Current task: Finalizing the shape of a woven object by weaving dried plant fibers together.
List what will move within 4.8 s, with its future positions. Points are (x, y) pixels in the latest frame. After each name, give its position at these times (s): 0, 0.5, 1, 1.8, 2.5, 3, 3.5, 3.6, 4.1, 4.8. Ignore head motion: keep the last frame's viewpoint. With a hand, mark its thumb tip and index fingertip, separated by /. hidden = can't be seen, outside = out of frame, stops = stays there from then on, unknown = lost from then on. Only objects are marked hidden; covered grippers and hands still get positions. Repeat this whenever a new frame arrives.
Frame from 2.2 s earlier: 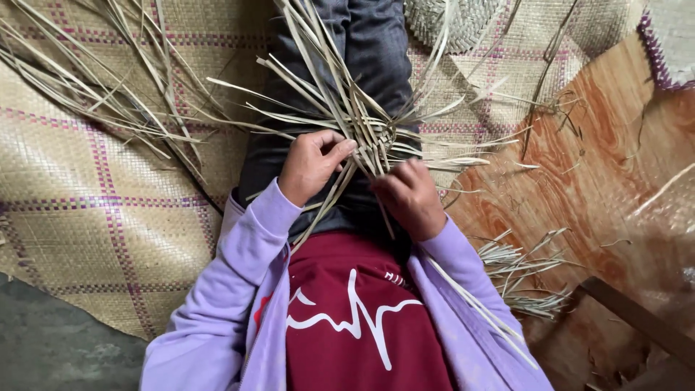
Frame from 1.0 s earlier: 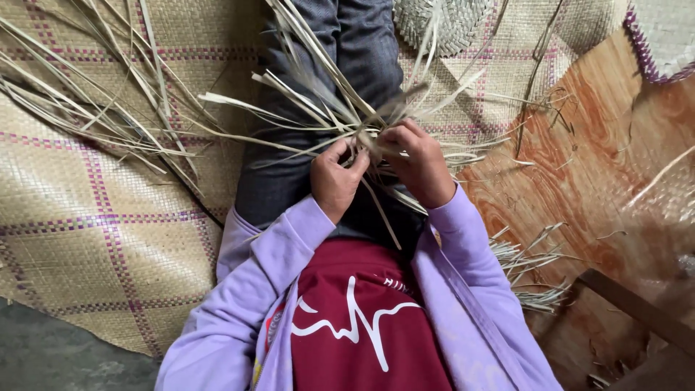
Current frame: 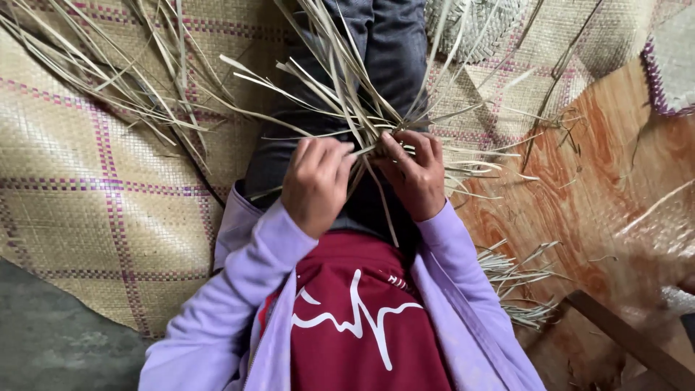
unfinished weaving with long radiating fibers: (372, 135) (378, 136) (378, 137) (395, 143) (394, 145) (390, 141) (397, 144) stops
left hand: (358, 157)/(355, 150) (366, 154)/(364, 149) (369, 158)/(370, 160) (378, 158)/(382, 157) (378, 154)/(378, 155) (374, 153)/(378, 152) (380, 152)/(375, 154) (379, 153)/(374, 155) (385, 155)/(387, 157) (382, 153)/(379, 151)
right hand: (375, 157)/(383, 134) (375, 157)/(385, 133) (368, 146)/(368, 146) (390, 169)/(396, 166) (411, 160)/(403, 134) (379, 145)/(385, 135) (387, 185)/(386, 187) (396, 180)/(397, 182) (384, 172)/(388, 169) (404, 154)/(410, 137)

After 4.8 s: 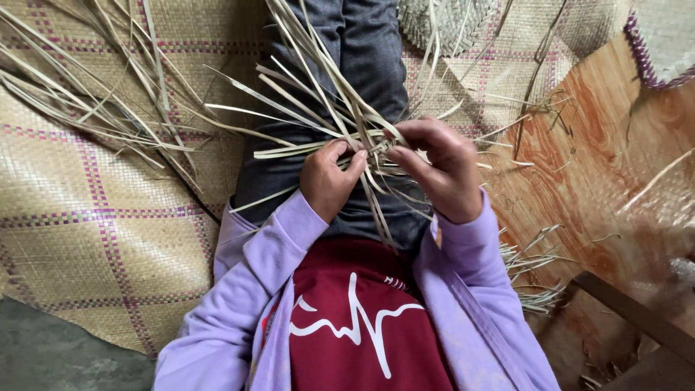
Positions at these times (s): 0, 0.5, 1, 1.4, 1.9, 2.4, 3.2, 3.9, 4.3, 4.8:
right hand: (382, 155)/(386, 137) (373, 175)/(374, 167) (387, 168)/(397, 173) (379, 174)/(387, 173) (382, 157)/(384, 158) (378, 139)/(381, 128) (381, 170)/(397, 170) (388, 160)/(379, 140) (384, 149)/(394, 141) (497, 213)/(501, 222)

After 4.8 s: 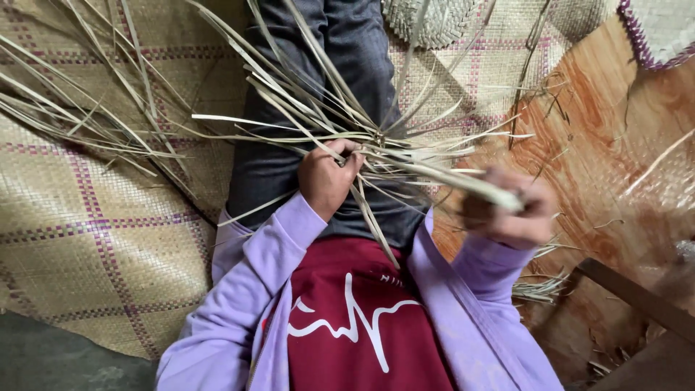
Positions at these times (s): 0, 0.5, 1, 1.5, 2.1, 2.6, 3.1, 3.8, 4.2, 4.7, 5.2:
unfinished weaving with long radiating fibers: (369, 148) (369, 157) (363, 149) (362, 148) (369, 157) (355, 157) (355, 159) (355, 159) (348, 164) stops
left hand: (361, 156)/(360, 152) (366, 158)/(349, 164) (359, 156)/(353, 151) (350, 160)/(346, 163) (357, 158)/(348, 152) (350, 156)/(343, 155) (347, 156)/(327, 169) (344, 160)/(333, 171) (337, 168)/(330, 167) (336, 163)/(327, 175) (332, 167)/(325, 173)
right hand: (491, 205)/(495, 214) (397, 183)/(395, 184) (364, 160)/(366, 138) (364, 166)/(367, 149) (354, 224)/(357, 210) (448, 213)/(449, 213) (465, 40)/(464, 17) (425, 27)/outside outside (496, 24)/(494, 15) (451, 28)/(481, 29)

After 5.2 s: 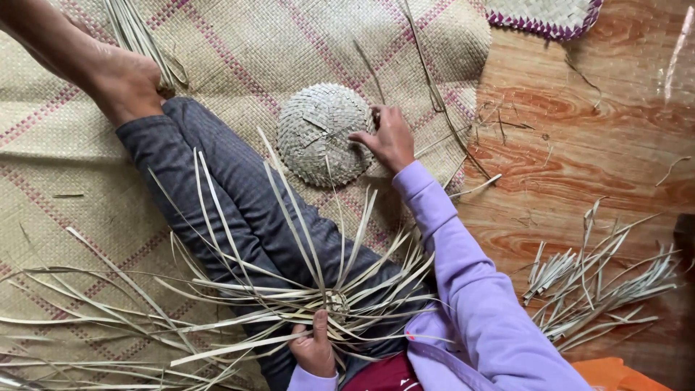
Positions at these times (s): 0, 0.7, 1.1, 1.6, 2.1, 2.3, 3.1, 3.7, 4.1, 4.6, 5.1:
round domed woven piece: (326, 135) (322, 138) (323, 135) (331, 138) (332, 149) (333, 152) (337, 162) (349, 163) (347, 162) stops
single thin dried fiber strip: (368, 65) (362, 69) (362, 69) (362, 69) (362, 69) (362, 69) (362, 69) (362, 69) (362, 69) (414, 100) (420, 91)
right hand: (346, 136)/(374, 108) (347, 149)/(363, 129) (345, 147)/(375, 119) (374, 130)/(376, 110) (369, 124)/(366, 103) (365, 122)/(360, 104) (345, 103)/(339, 94) (347, 118)/(328, 95) (372, 129)/(375, 117) (365, 160)/(388, 136) (370, 151)/(386, 138)

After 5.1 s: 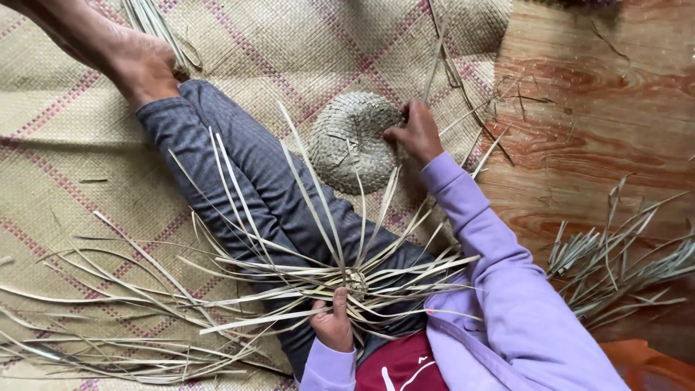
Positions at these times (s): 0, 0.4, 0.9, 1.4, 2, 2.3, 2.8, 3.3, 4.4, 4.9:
round domed woven piece: (355, 142) (354, 138) (360, 142) (366, 142) (368, 141) (369, 142) (370, 142) (360, 122) (358, 143) (334, 121)
single thin dried fiber strip: (434, 62) (425, 41) (381, 47) (384, 47) (384, 41) (383, 40) (382, 40) (385, 27) (390, 31) (363, 52)
right hand: (385, 130)/(400, 115) (392, 105)/(388, 92) (390, 102)/(384, 90) (391, 98)/(383, 91) (393, 98)/(386, 90) (393, 97)/(384, 89) (392, 96)/(383, 88) (400, 85)/(393, 76) (365, 89)/(357, 84) (389, 43)/(391, 21)

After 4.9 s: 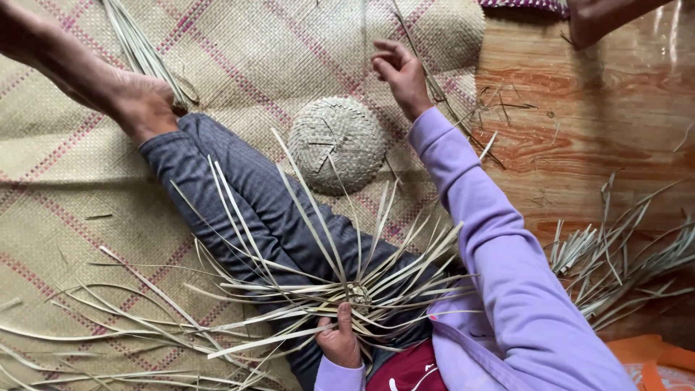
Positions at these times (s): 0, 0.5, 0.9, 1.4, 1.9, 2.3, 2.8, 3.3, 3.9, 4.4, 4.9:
unfinished weaving with long radiating fibers: (356, 296) (352, 286) (350, 275) (340, 279) (342, 288) (344, 277) (345, 279) stops
left hand: (346, 305)/(347, 311) (351, 296)/(348, 298) (346, 275)/(343, 278) (325, 276)/(345, 276) (342, 285)/(341, 279) (348, 279)/(342, 271) (354, 278)/(343, 271) (341, 281)/(343, 277) (342, 285)/(343, 284) (327, 281)/(342, 285) (347, 280)/(343, 279)
right hand: (374, 65)/(375, 45) (351, 150)/(347, 133) (421, 239)/(410, 221) (369, 321)/(367, 316) (356, 305)/(349, 308) (354, 284)/(335, 283) (349, 292)/(333, 291) (353, 288)/(338, 287) (353, 284)/(343, 286) (353, 283)/(344, 284) (348, 291)/(330, 289)

